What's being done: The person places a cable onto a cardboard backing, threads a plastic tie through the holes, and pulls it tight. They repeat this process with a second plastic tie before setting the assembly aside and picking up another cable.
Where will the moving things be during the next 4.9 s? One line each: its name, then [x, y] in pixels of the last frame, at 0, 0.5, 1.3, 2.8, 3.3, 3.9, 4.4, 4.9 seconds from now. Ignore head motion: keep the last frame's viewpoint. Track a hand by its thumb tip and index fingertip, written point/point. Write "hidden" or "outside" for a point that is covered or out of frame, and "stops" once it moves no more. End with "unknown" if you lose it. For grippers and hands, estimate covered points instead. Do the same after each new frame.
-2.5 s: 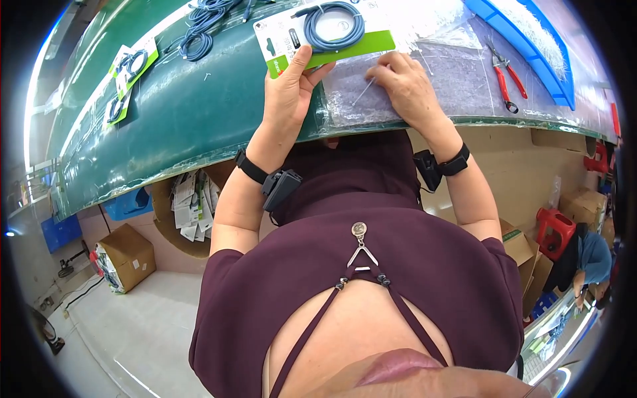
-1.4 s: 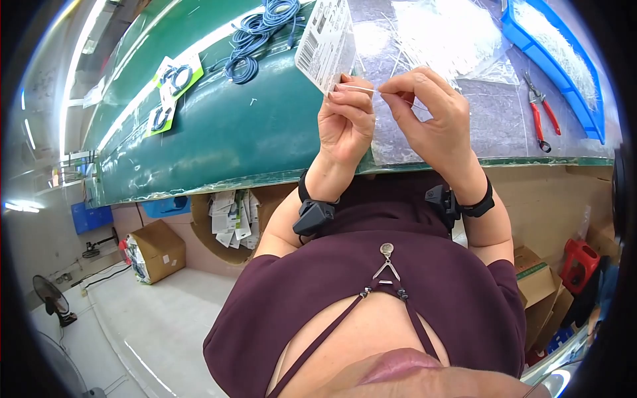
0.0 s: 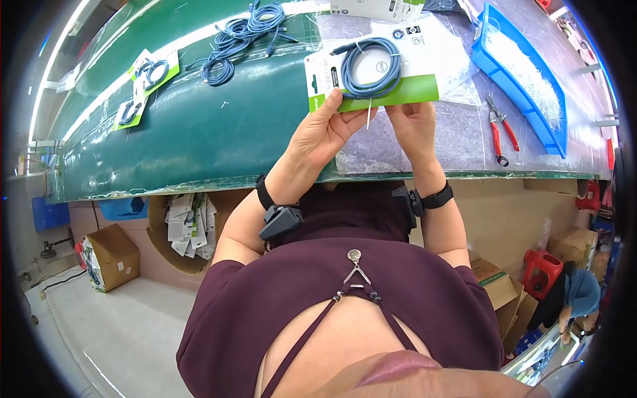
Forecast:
white and green cardboard backing card: [371, 70] [352, 84] [352, 91] [401, 150] [398, 158] [406, 169] [397, 164] [399, 171]
coiled blue USB cable: [371, 68] [371, 81] [371, 88] hidden hidden hidden hidden hidden
left hand: [334, 88]/[349, 80] [347, 109]/[342, 87] [341, 114]/[336, 94] [372, 162]/[379, 140] [366, 166]/[370, 140] [376, 178]/[380, 158] [372, 179]/[376, 157] [377, 183]/[383, 160]
right hand: [385, 96]/[389, 80] [386, 80]/[415, 55] [364, 119]/[358, 96] [373, 159]/[372, 142] [389, 147]/[392, 129] [407, 151]/[385, 136] [383, 129]/[362, 122] [379, 132]/[356, 127]

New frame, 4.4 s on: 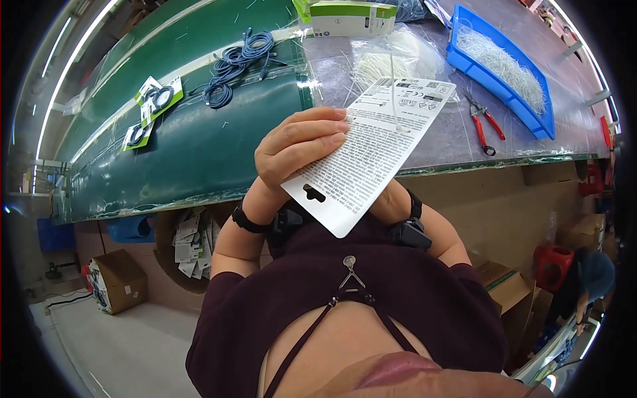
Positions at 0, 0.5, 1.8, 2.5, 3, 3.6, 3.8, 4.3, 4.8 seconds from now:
white and green cardboard backing card: [370, 149] [374, 156] [362, 148] [337, 103] [335, 107] [345, 151] [367, 154] [353, 116] [353, 111]
coiled blue USB cable: hidden hidden [393, 146] [364, 99] [362, 104] [379, 135] [373, 128] [360, 114] [359, 110]
white plastic zip tie: hidden hidden hidden [359, 119] [356, 122] [353, 135] [352, 138] [350, 147] [354, 136]
left hand: [346, 159]/[343, 136] [351, 163]/[350, 139] [345, 162]/[340, 142] [333, 131]/[311, 108] [334, 137]/[315, 118] [345, 154]/[328, 137] [347, 172]/[341, 159] [319, 132]/[321, 109] [323, 127]/[326, 109]
right hand: [358, 124]/[340, 122] [356, 129]/[336, 127] [382, 155]/[380, 146] [376, 130]/[374, 121] [371, 134]/[368, 125] [367, 141]/[368, 132] [370, 138]/[374, 129] [368, 124]/[371, 97] [360, 117]/[366, 94]

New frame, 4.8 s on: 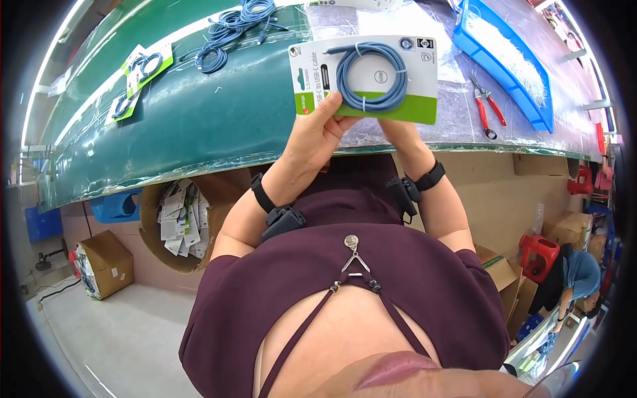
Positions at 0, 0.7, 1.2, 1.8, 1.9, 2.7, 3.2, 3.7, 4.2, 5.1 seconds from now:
white and green cardboard backing card: [364, 78] [354, 62] [355, 74] [360, 88] [367, 88] [345, 65] [357, 52] [332, 75] [355, 62] [346, 46]
coiled blue USB cable: [371, 77] [369, 67] [370, 76] [367, 88] [374, 92] [362, 81] [370, 73] [342, 85] [360, 66] hidden
white plastic zip tie: [363, 103] [371, 91] [366, 98] hidden hidden hidden hidden hidden hidden hidden
white plastic zip tie: hidden hidden hidden hidden hidden hidden hidden hidden [408, 81] [377, 71]
left hand: [333, 90]/[336, 72] [366, 87]/[339, 59] [359, 92]/[347, 73] [351, 96]/[345, 82] [356, 98]/[350, 82] [349, 89]/[324, 63] [355, 76]/[312, 43] [347, 98]/[344, 77] [361, 81]/[360, 67] [343, 59]/[349, 61]
right hand: [369, 84]/[377, 62] [380, 77]/[409, 62] [391, 84]/[399, 70] [368, 106]/[366, 87] [365, 104]/[364, 82] [370, 88]/[375, 72] [375, 83]/[379, 69] [414, 77]/[423, 75] [416, 88]/[419, 83] [402, 82]/[404, 77]

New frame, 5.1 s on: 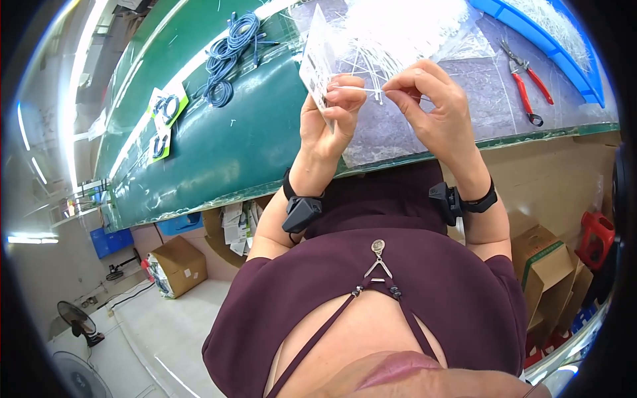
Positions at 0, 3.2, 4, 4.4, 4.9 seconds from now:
white and green cardboard backing card: [317, 65] [313, 73] [344, 69] [330, 62] [316, 59]
white plastic zip tie: [358, 90] hidden [327, 116] hidden hidden
left hand: [319, 82]/[326, 83] [316, 93]/[323, 96] [328, 94]/[350, 80] [334, 85]/[339, 67] [341, 93]/[334, 72]

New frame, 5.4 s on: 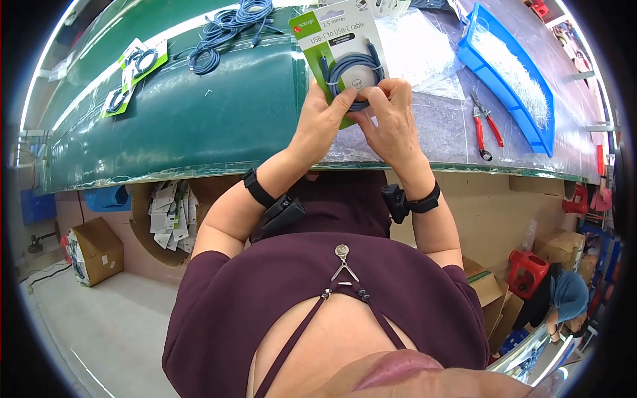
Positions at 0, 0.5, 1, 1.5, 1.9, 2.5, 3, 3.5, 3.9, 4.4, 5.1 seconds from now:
white and green cardboard backing card: [343, 58] [346, 65] [409, 161] [398, 169] [415, 171] [400, 192] [397, 200] [396, 199] [398, 143] [358, 67] [360, 71]
coiled blue USB cable: [354, 79] [357, 84] hidden hidden hidden hidden hidden hidden hidden [362, 89] [362, 92]
white plastic zip tie: [332, 84] [333, 82] [343, 109] [344, 104] [355, 120] [330, 124] [329, 136] [336, 140] [342, 95] [334, 80] [335, 81]
white plastic zip tie: hidden hidden hidden hidden hidden hidden hidden hidden hidden [402, 123] [377, 154]
left hand: [354, 91]/[344, 69] [356, 99]/[349, 74] [362, 133]/[371, 120] [376, 144]/[375, 115] [364, 145]/[369, 124] [373, 154]/[370, 131] [369, 161]/[370, 140] [362, 159]/[365, 141] [349, 122]/[350, 106] [349, 107]/[347, 83] [349, 110]/[349, 83]
right hand: [361, 112]/[363, 96] [369, 123]/[373, 112] [384, 139]/[397, 113] [365, 135]/[385, 106] [376, 143]/[382, 116] [375, 144]/[378, 122] [374, 154]/[377, 135] [377, 159]/[377, 142] [385, 156]/[384, 140] [394, 124]/[397, 119] [368, 152]/[372, 149]

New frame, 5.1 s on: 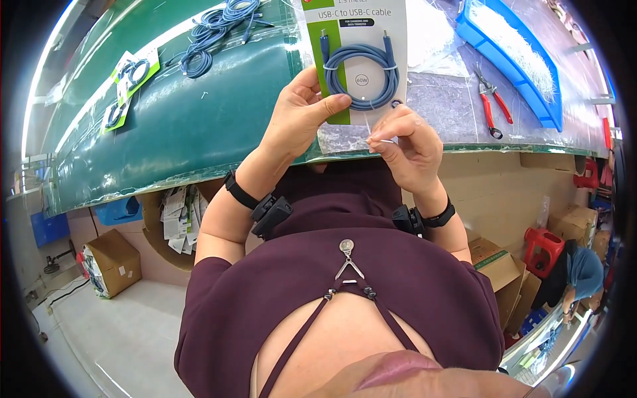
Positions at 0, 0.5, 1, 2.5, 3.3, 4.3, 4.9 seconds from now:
white and green cardboard backing card: [356, 55] [358, 55] [364, 51] [403, 203] [391, 200] [385, 149] [400, 187]
white plastic zip tie: [330, 69] [330, 70] [334, 73] [351, 160] [318, 120] [306, 82] [330, 146]
white plastic zip tie: [382, 141] [379, 140] [379, 135] [340, 149] hidden hidden hidden
left hand: [349, 97]/[345, 69] [348, 98]/[344, 72] [350, 99]/[346, 70] [367, 170]/[370, 154] [369, 168]/[367, 144] [348, 118]/[339, 101] [363, 155]/[362, 138]
right hand: [373, 140]/[377, 136] [366, 142]/[370, 137] [366, 137]/[372, 133] [372, 157]/[369, 123] [370, 160]/[365, 133] [363, 124]/[368, 105] [373, 144]/[369, 127]

